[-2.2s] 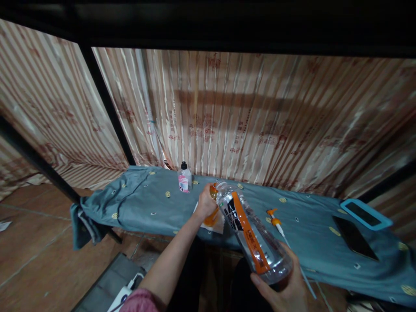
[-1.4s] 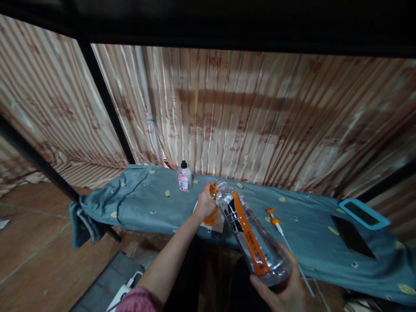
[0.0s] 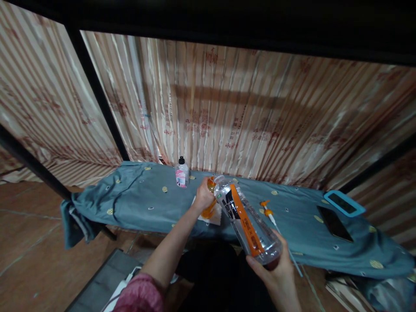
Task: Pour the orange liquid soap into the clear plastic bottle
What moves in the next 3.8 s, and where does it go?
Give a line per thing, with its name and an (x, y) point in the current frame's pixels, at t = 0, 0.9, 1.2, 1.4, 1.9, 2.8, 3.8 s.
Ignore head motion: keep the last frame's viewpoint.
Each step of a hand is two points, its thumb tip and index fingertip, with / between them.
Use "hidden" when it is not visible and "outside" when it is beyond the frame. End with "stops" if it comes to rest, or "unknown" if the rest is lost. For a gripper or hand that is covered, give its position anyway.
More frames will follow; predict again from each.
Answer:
right hand: (247, 249)/(267, 230) (246, 248)/(265, 229) (246, 250)/(266, 228) (246, 247)/(265, 228) (247, 255)/(267, 233) (247, 254)/(266, 235) (241, 259)/(266, 234)

